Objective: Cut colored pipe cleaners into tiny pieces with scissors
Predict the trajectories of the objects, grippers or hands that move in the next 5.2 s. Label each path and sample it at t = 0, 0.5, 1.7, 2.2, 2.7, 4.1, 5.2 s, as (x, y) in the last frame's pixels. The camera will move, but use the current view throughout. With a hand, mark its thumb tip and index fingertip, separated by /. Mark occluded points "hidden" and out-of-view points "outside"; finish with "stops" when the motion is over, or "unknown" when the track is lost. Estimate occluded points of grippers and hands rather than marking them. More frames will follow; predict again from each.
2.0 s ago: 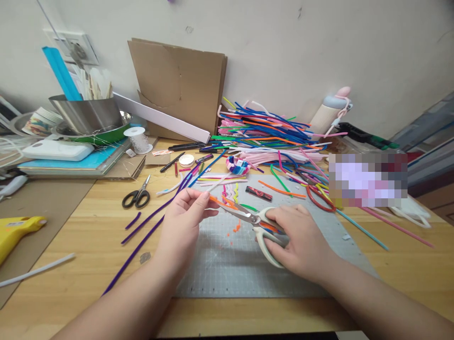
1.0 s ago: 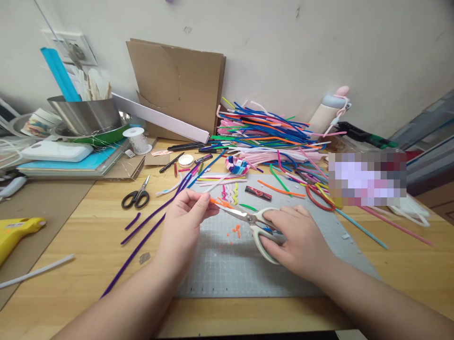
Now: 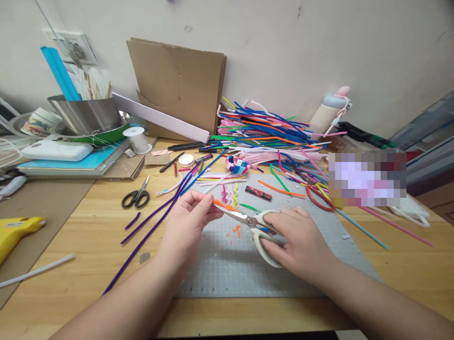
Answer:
white-handled scissors: (254, 223) (259, 218) (255, 219) (260, 213) (254, 218) stops
orange pipe cleaner: (226, 207) (230, 210) (226, 201) (221, 196) (221, 203) (239, 227) (240, 218)
left hand: (218, 194)/(208, 203) (214, 192)/(207, 202) (217, 195)/(213, 195) (204, 187)/(201, 192) (216, 195)/(209, 190) (231, 218)/(238, 226) (237, 211)/(234, 213)
right hand: (261, 235)/(266, 234) (265, 232)/(273, 235) (262, 233)/(262, 222) (264, 227)/(266, 219) (261, 231)/(262, 226) (254, 242)/(257, 229) (263, 234)/(261, 228)

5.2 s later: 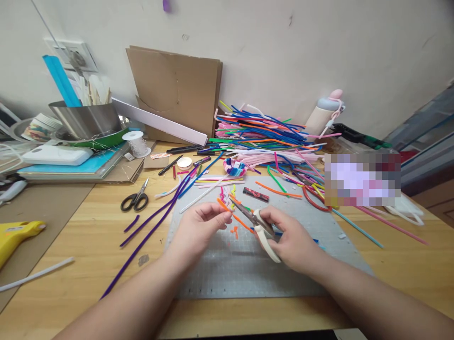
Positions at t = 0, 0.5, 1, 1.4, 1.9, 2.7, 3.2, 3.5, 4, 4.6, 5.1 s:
white-handled scissors: (255, 219) (263, 212) (254, 215) (254, 216) (253, 218) (254, 219) stops
orange pipe cleaner: (237, 219) (226, 205) (215, 198) (215, 199) (216, 199) (212, 197) (222, 204) (223, 204) (223, 204) (221, 200) (220, 202)
left hand: (234, 213)/(231, 215) (218, 199)/(217, 202) (208, 190)/(206, 195) (209, 191)/(205, 195) (207, 191)/(206, 194) (206, 189)/(202, 194) (217, 198)/(216, 199) (217, 198)/(215, 200) stops
right hand: (260, 235)/(258, 229) (257, 233)/(262, 215) (259, 227)/(260, 217) (258, 229)/(259, 217) (257, 230)/(262, 224) (258, 232)/(266, 233) (257, 234)/(261, 227) (256, 233)/(261, 228) (255, 232)/(264, 231) (257, 233)/(267, 234) (256, 235)/(263, 229)

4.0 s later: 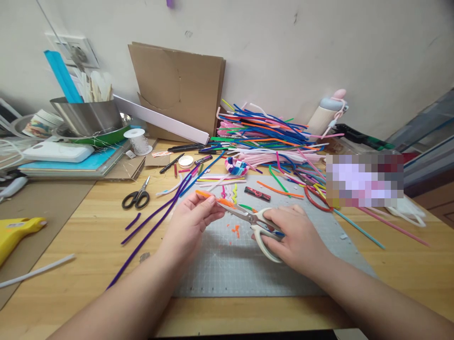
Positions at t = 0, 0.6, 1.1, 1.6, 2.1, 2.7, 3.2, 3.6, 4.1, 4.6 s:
orange pipe cleaner: (226, 203) (223, 199) (223, 201) (226, 203) (226, 202) (220, 206) (208, 197) (208, 196) (212, 198) (211, 198)
left hand: (218, 195)/(216, 198) (217, 194)/(215, 197) (217, 195)/(214, 197) (220, 197)/(220, 198) (220, 197)/(218, 198) (214, 192)/(209, 197) (201, 186)/(193, 191) stops
right hand: (257, 231)/(266, 230) (259, 232)/(269, 233) (258, 234)/(265, 229) (258, 233)/(267, 232) (261, 230)/(268, 230) (263, 224)/(270, 223) (259, 231)/(262, 225) stops

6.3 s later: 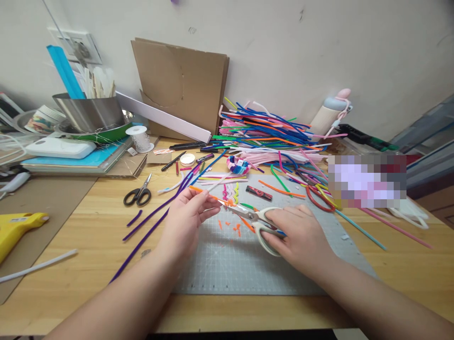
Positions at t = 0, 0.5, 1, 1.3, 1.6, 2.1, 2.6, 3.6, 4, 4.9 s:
orange pipe cleaner: (222, 203) (228, 206) (231, 208) (231, 208) (231, 209) (229, 204) (210, 192) (212, 198) (214, 199) (210, 193)
left hand: (212, 190)/(206, 196) (215, 189)/(211, 195) (217, 192)/(210, 198) (217, 191)/(211, 198) (216, 192)/(211, 199) (213, 189)/(211, 195) (202, 182)/(201, 189) (202, 186)/(199, 190) (203, 190)/(202, 193) (210, 186)/(202, 193)
right hand: (263, 228)/(266, 227) (264, 229)/(263, 220) (264, 229)/(264, 222) (263, 229)/(265, 223) (263, 231)/(266, 228) (263, 227)/(269, 228) (268, 223)/(269, 214) (262, 230)/(263, 223) (261, 228)/(264, 223) (265, 228)/(266, 221)

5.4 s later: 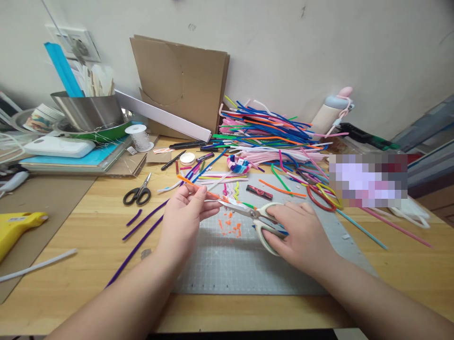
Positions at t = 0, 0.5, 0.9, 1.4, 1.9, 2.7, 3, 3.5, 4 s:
white-handled scissors: (255, 215) (256, 216) (255, 216) (267, 206) (262, 226) (279, 228) (282, 213) (282, 207) (278, 199)
orange pipe cleaner: (211, 194) (214, 197) (214, 197) (203, 220) (202, 215) (212, 195) (210, 199) (210, 199) hidden
orange fuzz clippings: (231, 226) (231, 226) (231, 226) (231, 226) (231, 226) (231, 226) (235, 228) (238, 231) (235, 231)
left hand: (209, 185)/(202, 193) (209, 189)/(205, 196) (209, 188)/(206, 195) (211, 200)/(209, 203) (213, 200)/(215, 199) (214, 225)/(226, 220) (235, 262)/(235, 222) (244, 246)/(253, 227) (233, 202)/(237, 206)
right hand: (264, 227)/(266, 220) (263, 227)/(265, 222) (264, 229)/(268, 229) (270, 217)/(274, 217) (272, 235)/(274, 233) (292, 235)/(296, 234) (292, 220)/(300, 222) (289, 215)/(293, 217) (282, 207)/(283, 206)

